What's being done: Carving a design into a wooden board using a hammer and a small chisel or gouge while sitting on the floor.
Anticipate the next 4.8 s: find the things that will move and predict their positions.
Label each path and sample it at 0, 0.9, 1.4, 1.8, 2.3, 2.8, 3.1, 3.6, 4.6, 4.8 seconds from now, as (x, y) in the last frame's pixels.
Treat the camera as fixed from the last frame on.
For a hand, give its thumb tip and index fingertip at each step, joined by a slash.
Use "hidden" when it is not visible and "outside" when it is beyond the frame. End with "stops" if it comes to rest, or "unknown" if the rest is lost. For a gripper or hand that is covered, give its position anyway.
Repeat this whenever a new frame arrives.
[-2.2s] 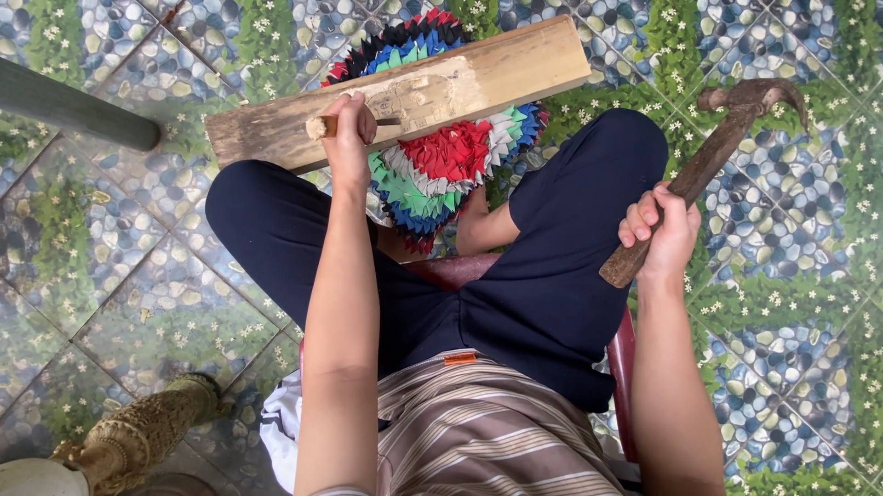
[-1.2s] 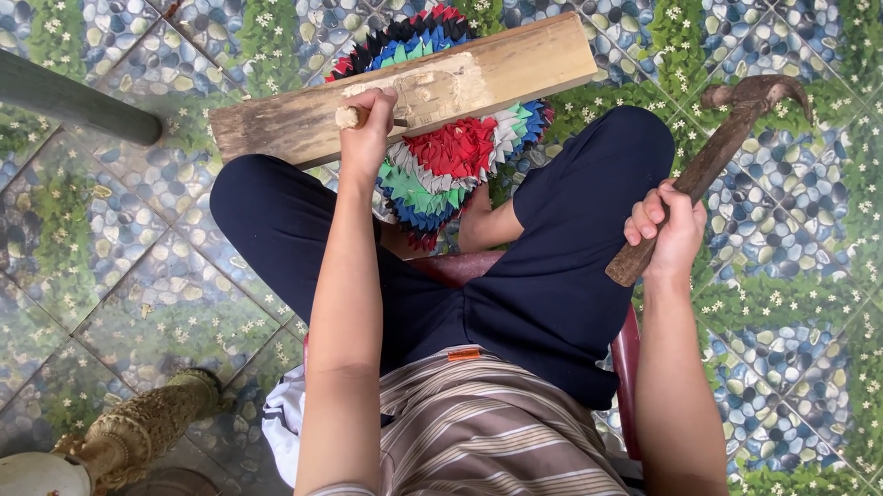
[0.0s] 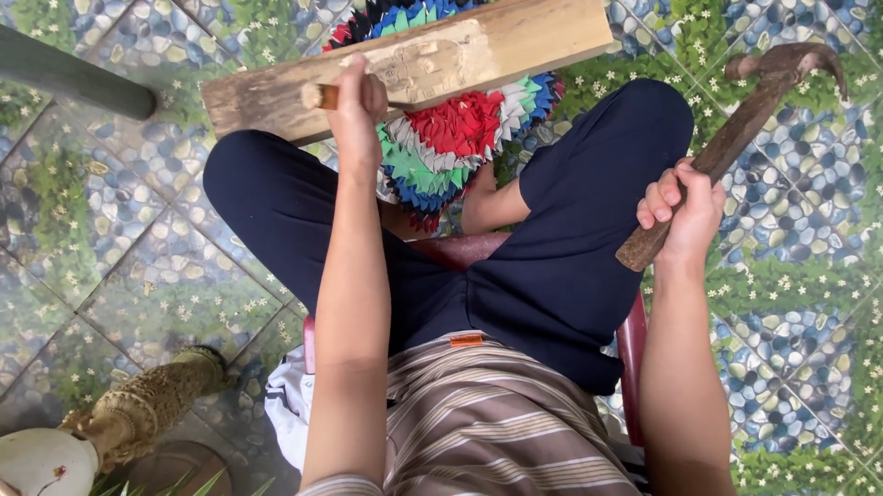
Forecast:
claw hammer with wooden handle: (726, 145) (724, 144) (721, 145) (703, 135) (713, 135) (714, 131) stops
small wooden-handled chisel: (348, 99) (390, 101) (401, 104) (340, 22) (362, 52) (364, 58) (367, 60) (362, 61) (373, 62) (380, 73)
left hand: (365, 62)/(365, 109) (416, 78)/(406, 116) (427, 81)/(410, 117) outside/(366, 39) (387, 17)/(381, 68) (395, 25)/(382, 73) (397, 28)/(383, 75) (391, 26)/(385, 76) (396, 26)/(388, 75) (405, 39)/(393, 85)
right hand: (679, 170)/(682, 177) (678, 170)/(680, 177) (677, 169)/(678, 174) (652, 167)/(652, 179) (668, 163)/(665, 176) (667, 162)/(664, 173) stops

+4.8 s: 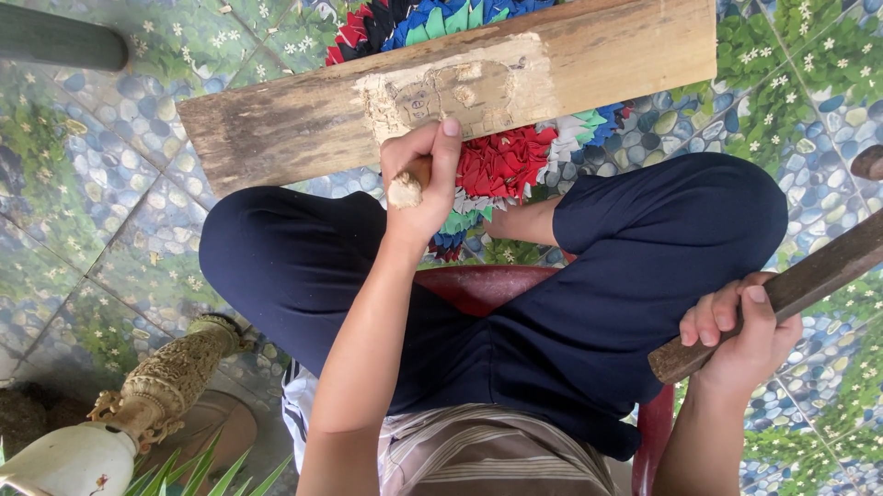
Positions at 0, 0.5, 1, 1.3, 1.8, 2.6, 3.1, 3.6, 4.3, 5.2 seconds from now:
claw hammer with wooden handle: (825, 271) (826, 270) (824, 271) (822, 270) (735, 264) (432, 354) (440, 339) (442, 344) (444, 380) (452, 375)
small wooden-handled chisel: (418, 165) (402, 171) (406, 166) (420, 173) (423, 213) stops
left hand: (453, 124)/(433, 177) (438, 126)/(429, 178) (443, 121)/(428, 175) (452, 129)/(434, 181) (438, 174)/(439, 219) (454, 185)/(436, 222) stops
right hand: (749, 287)/(744, 301) (749, 288)/(744, 298) (747, 288)/(742, 302) (746, 286)/(740, 303) (654, 306)/(649, 304) (489, 383)/(493, 371) (501, 372)/(505, 358) (507, 378)/(506, 359) (508, 380)/(521, 365) (517, 378)/(532, 364)

